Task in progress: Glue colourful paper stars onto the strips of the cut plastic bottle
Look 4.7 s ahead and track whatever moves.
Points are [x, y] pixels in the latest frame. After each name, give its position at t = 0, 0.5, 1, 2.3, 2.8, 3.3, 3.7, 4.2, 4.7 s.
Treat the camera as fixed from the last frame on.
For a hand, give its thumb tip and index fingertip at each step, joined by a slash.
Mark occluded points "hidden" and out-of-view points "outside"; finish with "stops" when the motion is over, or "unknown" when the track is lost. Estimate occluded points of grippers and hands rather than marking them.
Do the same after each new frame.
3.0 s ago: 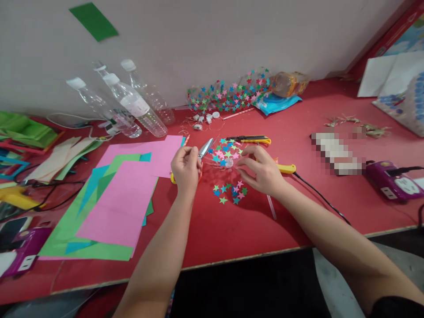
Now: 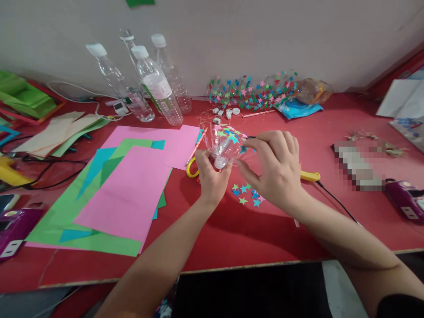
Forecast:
cut plastic bottle top with paper stars on its strips: [223, 147] [224, 147] [223, 147] [224, 146] [232, 149] stops
left hand: [227, 159]/[215, 160] [228, 159]/[215, 159] [229, 158]/[215, 159] [229, 159]/[214, 158] [233, 166]/[221, 158] [233, 166]/[225, 162] stops
right hand: [241, 160]/[242, 146] [243, 158]/[244, 145] [244, 159]/[242, 152] [253, 154]/[248, 149] [257, 147]/[252, 146] [253, 150]/[253, 161] [255, 154]/[250, 161] [252, 150]/[252, 152] [253, 152]/[250, 160]

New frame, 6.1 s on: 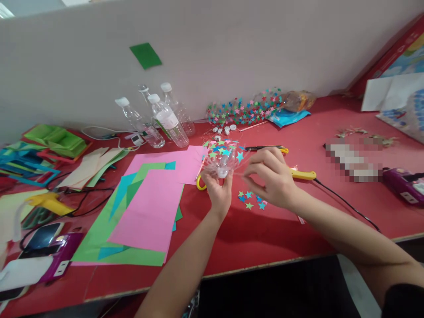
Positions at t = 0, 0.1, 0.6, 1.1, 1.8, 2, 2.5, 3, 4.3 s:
cut plastic bottle top with paper stars on its strips: [223, 160] [223, 159] [236, 162] [237, 164] [240, 166] [241, 166] [240, 165] [239, 165] [234, 164]
left hand: [232, 170]/[216, 170] [232, 171]/[216, 172] [241, 176]/[224, 174] [245, 176]/[225, 174] [250, 178]/[235, 176] [252, 177]/[235, 177] [248, 177]/[235, 173] [249, 176]/[231, 174] [243, 177]/[228, 174]
right hand: [247, 175]/[246, 177] [250, 181]/[250, 181] [259, 171]/[254, 163] [258, 172]/[256, 165] [255, 165]/[255, 165] [257, 165]/[257, 168] [258, 175]/[255, 179] [257, 168]/[253, 160] [258, 171]/[252, 163]

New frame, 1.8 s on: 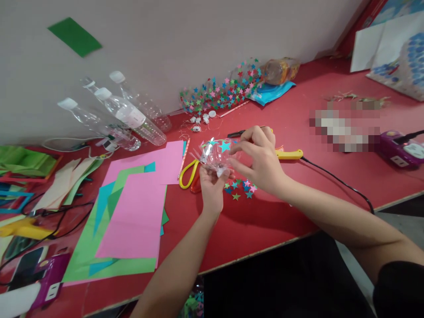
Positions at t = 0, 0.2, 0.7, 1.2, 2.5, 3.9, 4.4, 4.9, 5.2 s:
cut plastic bottle top with paper stars on its strips: [216, 158] [216, 158] [214, 157] [214, 157] [208, 157] [212, 157] [212, 156] [212, 157] [207, 159]
left hand: [230, 169]/[214, 169] [230, 168]/[215, 170] [227, 168]/[214, 166] [227, 168]/[210, 168] [221, 170]/[205, 168] [225, 170]/[209, 170] [225, 171]/[210, 172] [221, 168]/[202, 169] [215, 168]/[197, 167]
right hand: [230, 156]/[231, 155] [233, 155]/[233, 158] [233, 166]/[230, 172] [232, 158]/[226, 150] [234, 162]/[225, 154] [234, 163]/[226, 161] [235, 161]/[224, 156] [238, 166]/[225, 156] [251, 149]/[241, 140]

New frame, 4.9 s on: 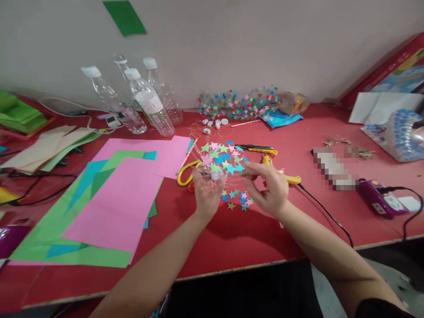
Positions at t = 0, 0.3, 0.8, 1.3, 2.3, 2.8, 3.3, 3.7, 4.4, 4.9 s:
right hand: [248, 178]/[243, 166] [264, 166]/[259, 156] [236, 179]/[231, 170] [234, 180]/[229, 172] [239, 184]/[237, 175] [246, 173]/[244, 173] [236, 182]/[235, 174] [235, 184]/[234, 173] [237, 182]/[236, 174] [235, 187]/[238, 180]

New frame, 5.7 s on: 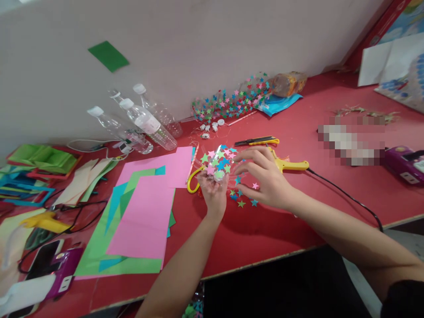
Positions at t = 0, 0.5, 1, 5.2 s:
right hand: [238, 182]/[236, 176] [242, 181]/[237, 171] [251, 165]/[244, 159] [248, 189]/[241, 190]

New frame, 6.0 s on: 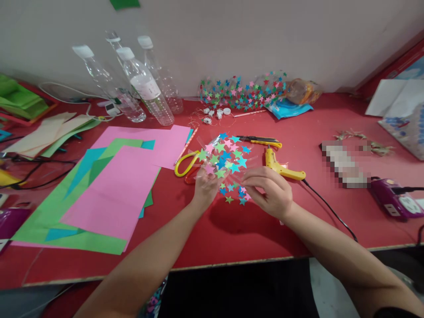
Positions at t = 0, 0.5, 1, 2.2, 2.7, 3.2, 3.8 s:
right hand: [247, 185]/[241, 187] [243, 184]/[238, 182] [243, 183]/[237, 181] [250, 178]/[245, 177] [248, 177]/[245, 177] [253, 180]/[250, 183] [241, 179]/[237, 177]

